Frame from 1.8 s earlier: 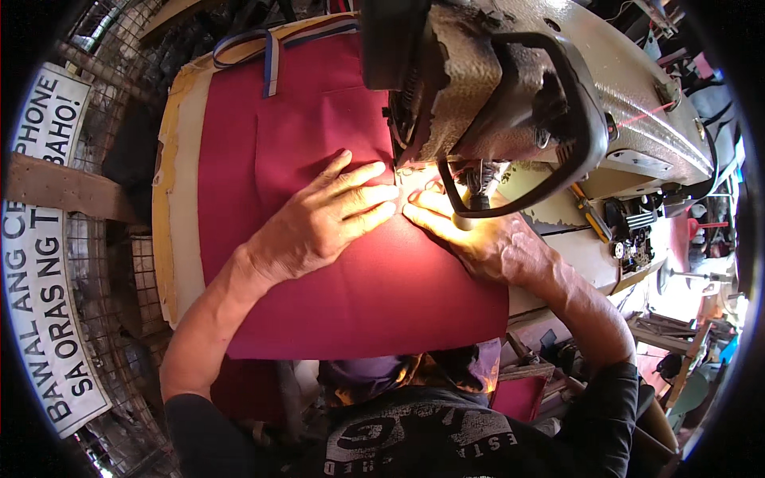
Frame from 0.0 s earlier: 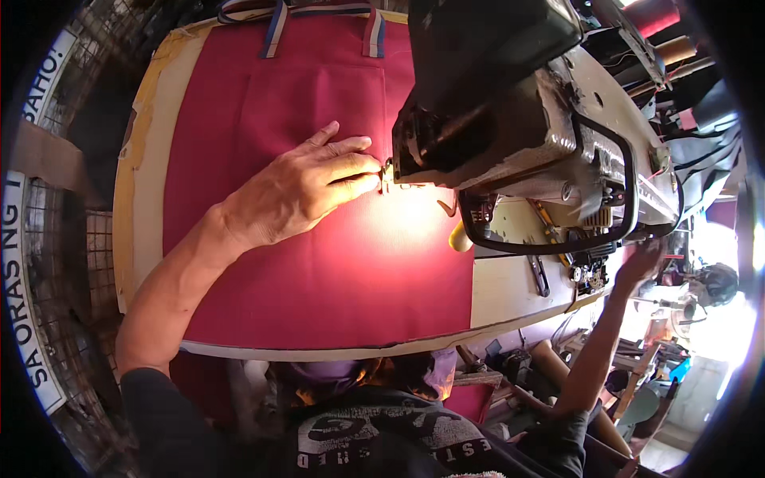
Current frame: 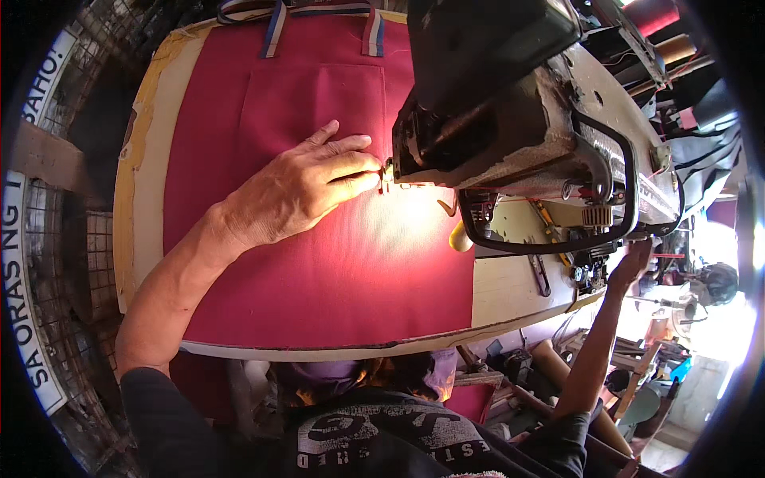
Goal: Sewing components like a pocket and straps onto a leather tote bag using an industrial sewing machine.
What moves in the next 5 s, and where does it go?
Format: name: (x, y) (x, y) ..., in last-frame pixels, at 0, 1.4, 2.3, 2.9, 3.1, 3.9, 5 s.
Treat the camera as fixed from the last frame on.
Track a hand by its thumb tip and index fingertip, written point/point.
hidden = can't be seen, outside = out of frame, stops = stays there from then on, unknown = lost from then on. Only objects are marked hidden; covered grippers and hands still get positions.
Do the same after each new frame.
magenta tote bag panel with pocket and striped strap: (323, 161) (324, 225) (350, 260) (363, 270) (366, 273) (357, 265) (364, 281)
black sewing machine handwheel: (665, 222) (663, 188) (668, 212) stops
left hand: (352, 192)/(372, 180) (399, 210)/(384, 182) (364, 318)/(371, 303) (357, 306)/(369, 297) (339, 295)/(364, 287) (299, 254)/(320, 241) (305, 268)/(300, 246)
right hand: (651, 235)/(659, 225) (674, 203)/(664, 190) (433, 308)/(435, 297) (377, 302)/(378, 285) (374, 310)/(377, 289) (366, 212)/(349, 202) (320, 255)/(311, 238)

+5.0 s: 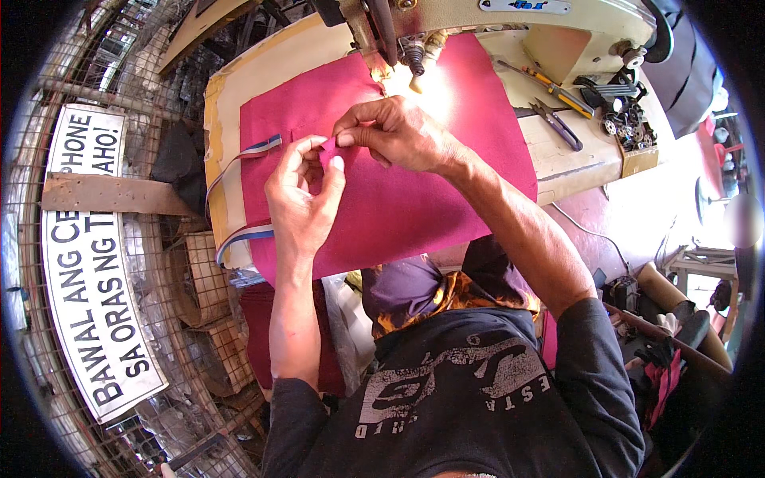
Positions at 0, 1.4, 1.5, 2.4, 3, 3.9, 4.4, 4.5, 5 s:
magenta tote bag panel with pocket and striped strap: (382, 155) (362, 157) (353, 161) (360, 168) (346, 175) (375, 154) (374, 146) stops
left hand: (334, 152)/(326, 139) (408, 202)/(405, 188) (406, 202)/(405, 186) (258, 154)/(257, 126) (272, 143)/(268, 120) (385, 156)/(404, 128) (406, 174)/(405, 131) (405, 173)/(405, 129) (400, 167)/(401, 131)
right hand: (342, 141)/(337, 138) (437, 198)/(414, 169) (438, 195)/(414, 170) (450, 179)/(420, 168) (442, 182)/(418, 172) (428, 213)/(413, 181) (432, 218)/(417, 181) (436, 216)/(416, 182) (430, 204)/(413, 169)

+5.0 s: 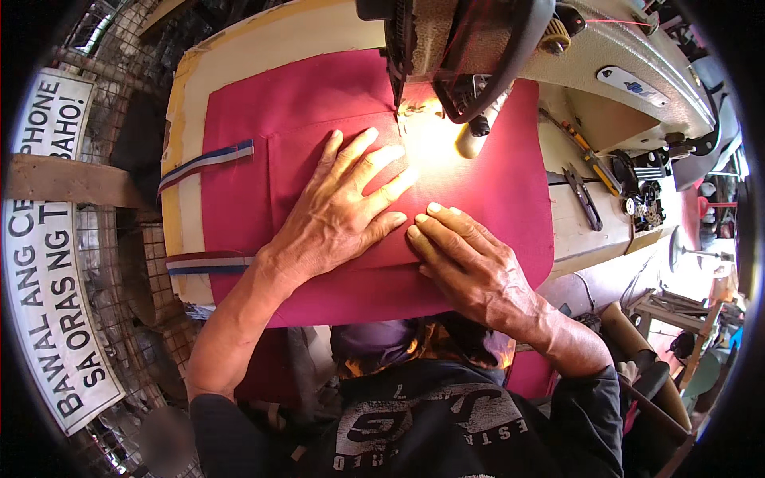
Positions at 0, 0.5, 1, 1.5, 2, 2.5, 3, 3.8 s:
magenta tote bag panel with pocket and striped strap: (371, 182) (371, 174) (372, 162) (367, 156) (366, 156) (366, 157) (362, 156) (354, 152)
left hand: (400, 218)/(411, 173) (391, 209)/(407, 169) (390, 189)/(407, 151) (387, 179)/(401, 143) (385, 185)/(390, 173) (395, 179)/(415, 156) (397, 183)/(413, 156) (387, 200)/(397, 180)
right hand: (430, 272)/(419, 230) (428, 256)/(419, 214) (425, 236)/(409, 191) (425, 220)/(415, 179) (417, 194)/(425, 182) (423, 216)/(424, 198) (413, 189)/(414, 175) (436, 205)/(420, 184)

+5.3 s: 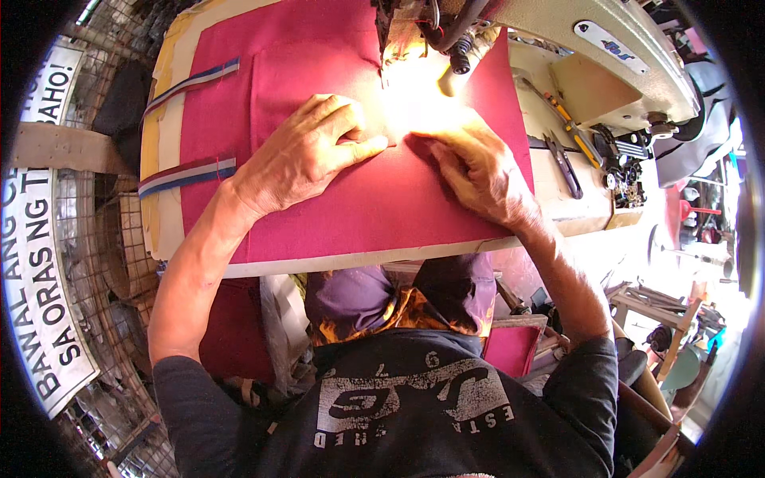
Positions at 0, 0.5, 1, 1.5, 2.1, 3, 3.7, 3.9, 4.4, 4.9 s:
magenta tote bag panel with pocket and striped strap: (353, 114) (346, 103) (345, 83) (347, 69) (342, 57) (340, 59) (331, 90) (318, 130) (344, 139) (355, 154)
left hand: (353, 154)/(385, 143) (357, 161)/(389, 145) (354, 138)/(385, 121) (352, 121)/(382, 107) (349, 100)/(377, 91) (355, 103)/(383, 86) (354, 107)/(380, 80) (383, 121)/(382, 95) (380, 122)/(378, 104) (393, 215)/(411, 193)
right hand: (442, 148)/(420, 130) (434, 171)/(407, 143) (428, 161)/(401, 124) (429, 141)/(411, 122) unknown

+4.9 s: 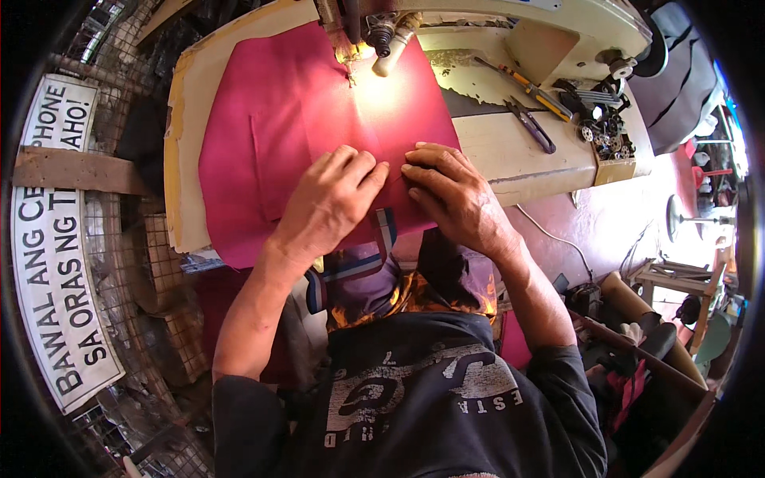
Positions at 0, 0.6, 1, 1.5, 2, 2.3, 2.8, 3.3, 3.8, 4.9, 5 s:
left hand: (373, 190)/(384, 168) (301, 142)/(315, 120) (293, 136)/(299, 123) (297, 146)/(300, 131) (302, 142)/(291, 133) (288, 139)/(282, 128) (282, 133)/(279, 124) (281, 132)/(278, 124) (288, 133)/(282, 126) (371, 204)/(371, 179) (372, 204)/(372, 179)
right hand: (419, 192)/(412, 169) (326, 124)/(311, 122) (316, 139)/(304, 128) (312, 148)/(304, 139) (302, 140)/(301, 131) (323, 117)/(316, 97) (334, 102)/(334, 96) (325, 110)/(319, 103) (300, 134)/(299, 125) (399, 190)/(379, 157) (402, 193)/(385, 165)

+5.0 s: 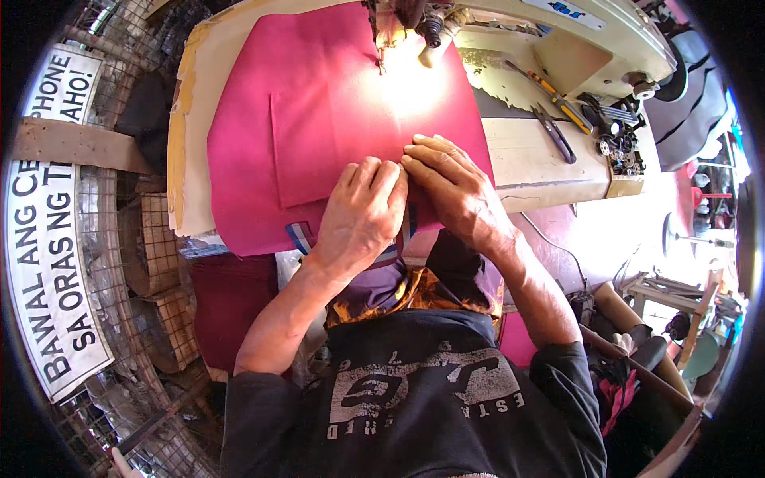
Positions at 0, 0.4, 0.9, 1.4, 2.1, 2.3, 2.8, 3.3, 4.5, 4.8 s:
magenta tote bag panel with pocket and striped strap: (347, 124) (346, 127) (346, 127) (343, 124) (344, 115) (344, 111) (344, 103) (342, 95) (340, 73) (340, 71)
left hand: (394, 197)/(396, 172) (391, 188)/(401, 170) (382, 199)/(398, 169) (371, 147)/(391, 111) (393, 178)/(389, 109) (391, 171)/(386, 101) (389, 154)/(382, 90) (384, 142)/(381, 78) (376, 99)/(376, 79) (372, 108)/(377, 94)
right hand: (426, 189)/(412, 158) (430, 207)/(431, 193) (407, 221)/(404, 176) (411, 224)/(404, 177) (423, 238)/(407, 177) (422, 233)/(406, 171) (420, 219)/(405, 154) (416, 203)/(402, 141) (406, 161)/(395, 105) (404, 155)/(394, 100)

